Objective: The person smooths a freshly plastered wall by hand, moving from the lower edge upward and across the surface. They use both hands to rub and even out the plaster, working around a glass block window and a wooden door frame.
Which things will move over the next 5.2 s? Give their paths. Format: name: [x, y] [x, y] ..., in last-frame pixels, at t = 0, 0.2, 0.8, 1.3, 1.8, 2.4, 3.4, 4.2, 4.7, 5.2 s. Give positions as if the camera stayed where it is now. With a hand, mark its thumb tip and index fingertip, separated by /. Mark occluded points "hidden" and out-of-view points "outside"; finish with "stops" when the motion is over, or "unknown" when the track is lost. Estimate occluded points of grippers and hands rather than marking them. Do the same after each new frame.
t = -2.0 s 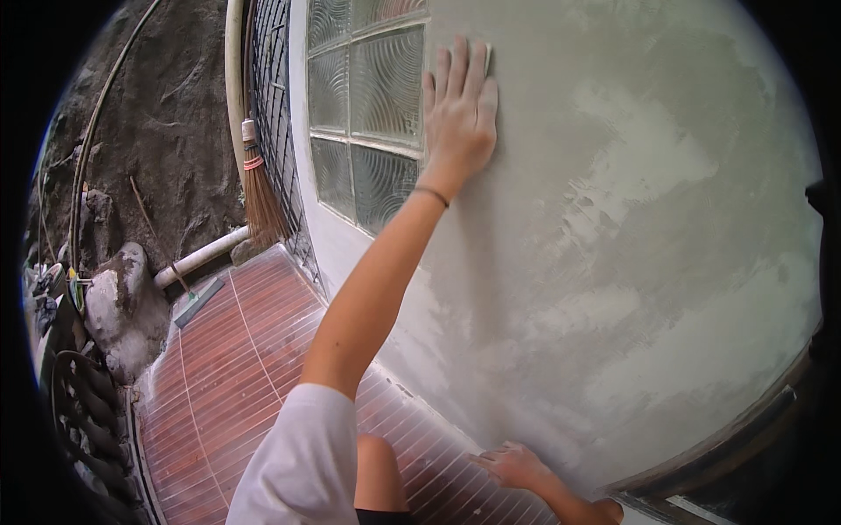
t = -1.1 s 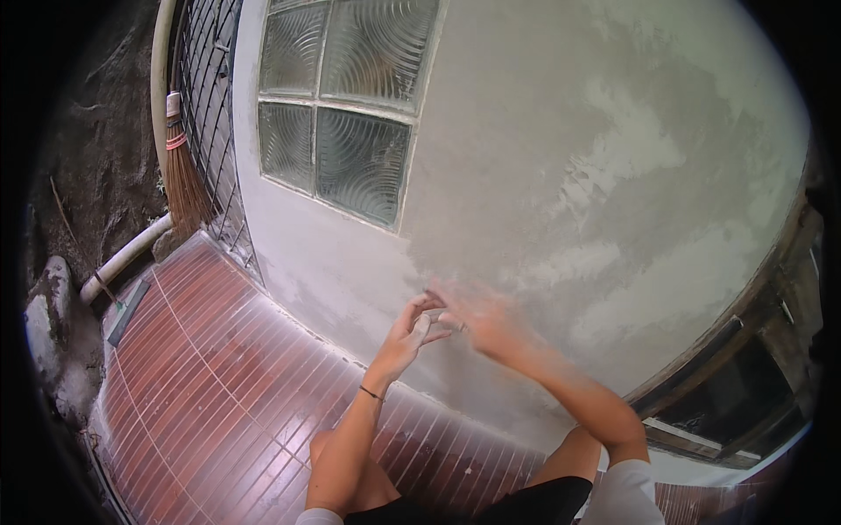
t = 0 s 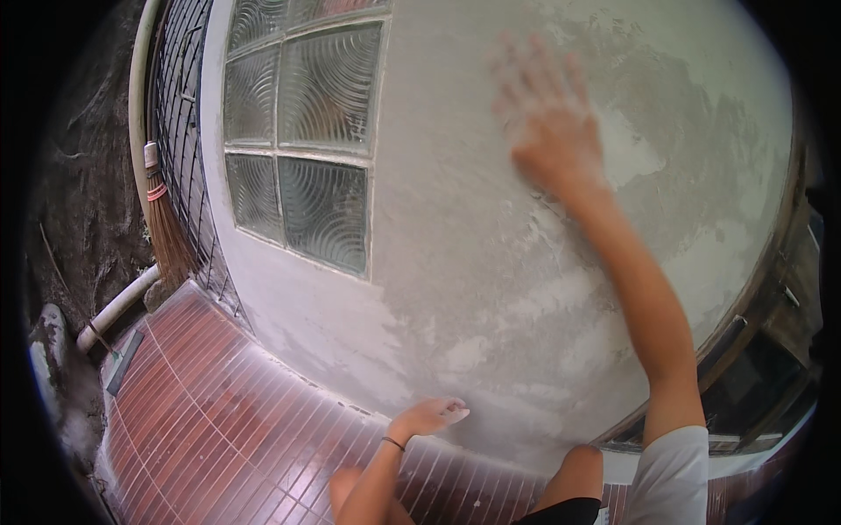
folded white sandpaper with blue print: [523, 81] [445, 331] [427, 322] [418, 203] [409, 51] [393, 99] [432, 30] [434, 21] [524, 48] [575, 154]
left hand: [467, 411]/[460, 405] [470, 426]/[462, 416] [468, 438]/[456, 425] [458, 433]/[448, 424] [445, 430]/[438, 422] [439, 428]/[429, 417] [455, 430]/[446, 421] [440, 438]/[438, 429] [456, 399]/[460, 389] [444, 324]/[415, 283]
right hand: [511, 115]/[496, 69] [464, 327]/[419, 317] [437, 328]/[399, 320] [419, 242]/[378, 222] [412, 87]/[390, 56] [407, 132]/[380, 105] [434, 7]/outside [445, 65]/[428, 29] [526, 95]/[515, 44] [554, 207]/[546, 160]

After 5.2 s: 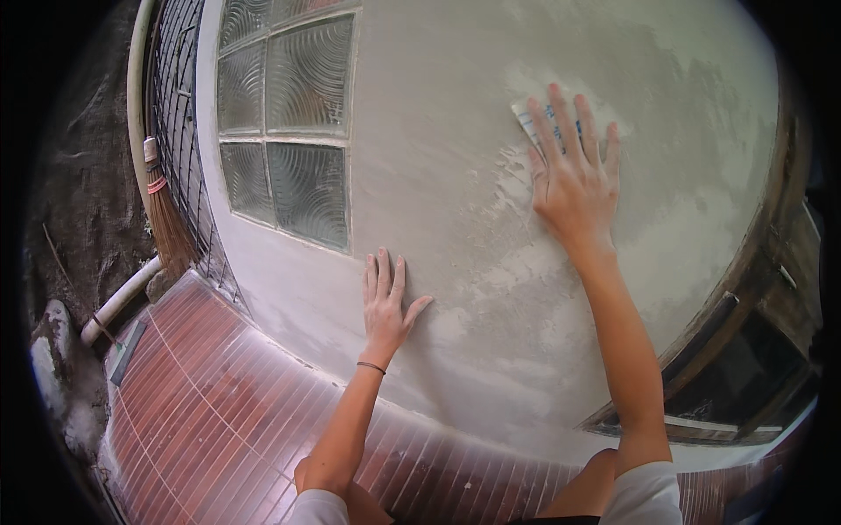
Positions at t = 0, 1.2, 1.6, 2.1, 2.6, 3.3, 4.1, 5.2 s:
folded white sandpaper with blue print: [545, 126] [608, 191] [624, 195] [602, 186] [613, 211] [697, 94] [618, 115] [560, 66]
left hand: [428, 299]/[398, 258] [440, 306]/[417, 275] [497, 352]/[498, 321] [507, 324]/[512, 290] [493, 343]/[500, 315] [460, 318]/[452, 277] unknown
right hand: [528, 179]/[515, 132] [606, 231]/[597, 186] [635, 227]/[630, 189] [617, 214]/[600, 174] [626, 226]/[608, 191] [676, 101]/[678, 60] [638, 120]/[632, 73] [586, 79]/[592, 34]

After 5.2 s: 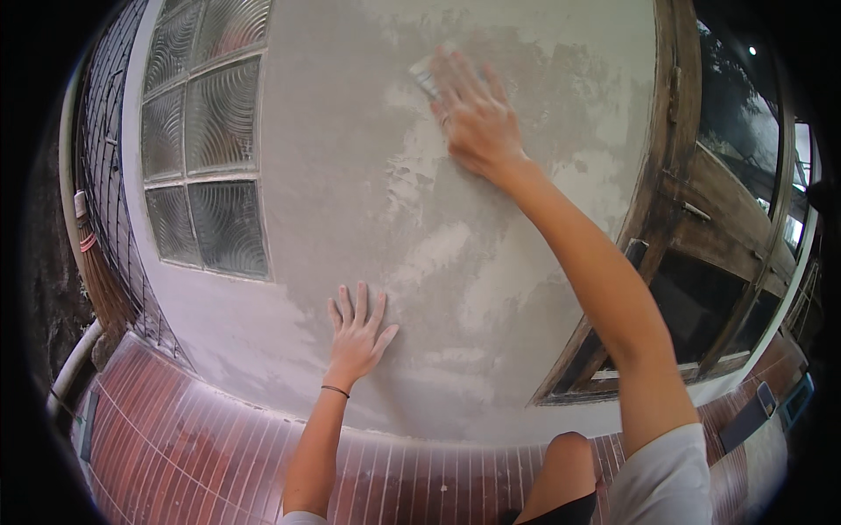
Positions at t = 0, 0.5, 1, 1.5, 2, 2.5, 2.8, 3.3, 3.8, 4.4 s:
folded white sandpaper with blue print: [438, 77] [400, 82] [480, 46] hidden hidden hidden [468, 61] [484, 140] [502, 116] [470, 122]
right hand: [461, 84]/[466, 45] [413, 107]/[414, 71] [467, 65]/[466, 28] [450, 70]/[432, 37] [486, 96]/[473, 57] [519, 180]/[512, 137] [457, 82]/[452, 41] [467, 166]/[458, 122] [468, 142]/[463, 97] [441, 141]/[435, 97]

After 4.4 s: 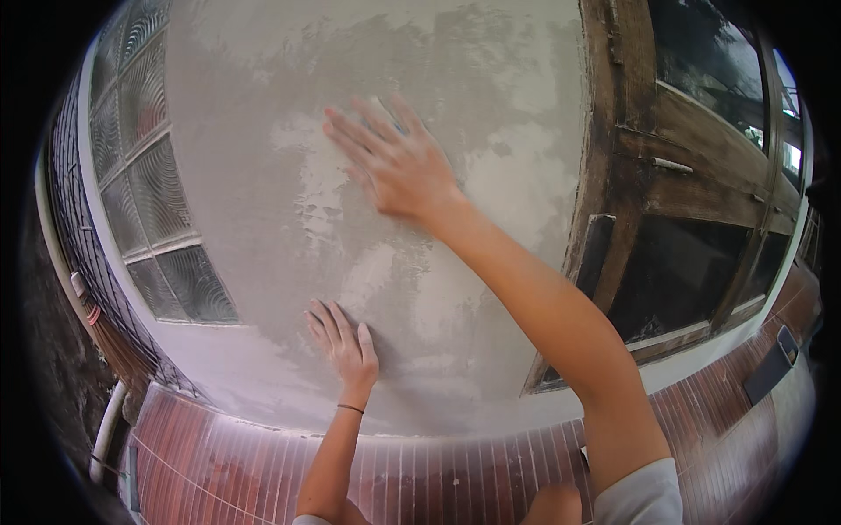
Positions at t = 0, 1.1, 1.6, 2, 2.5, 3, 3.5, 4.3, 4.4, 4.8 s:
left hand: [359, 327]/[333, 299] [365, 330]/[348, 299] [372, 337]/[356, 307] [370, 337]/[357, 310] [318, 332]/[292, 315] [322, 341]/[292, 325] [326, 350]/[294, 329] [333, 372]/[292, 334] [333, 372]/[292, 335] [338, 367]/[290, 342]
right hand: [346, 162]/[326, 119] [402, 186]/[370, 151] [405, 274]/[363, 266] [439, 145]/[439, 95] [436, 150]/[439, 103] [407, 262]/[384, 230] [381, 331]/[343, 323] [398, 361]/[357, 360] [404, 383]/[364, 386] [432, 337]/[398, 325]

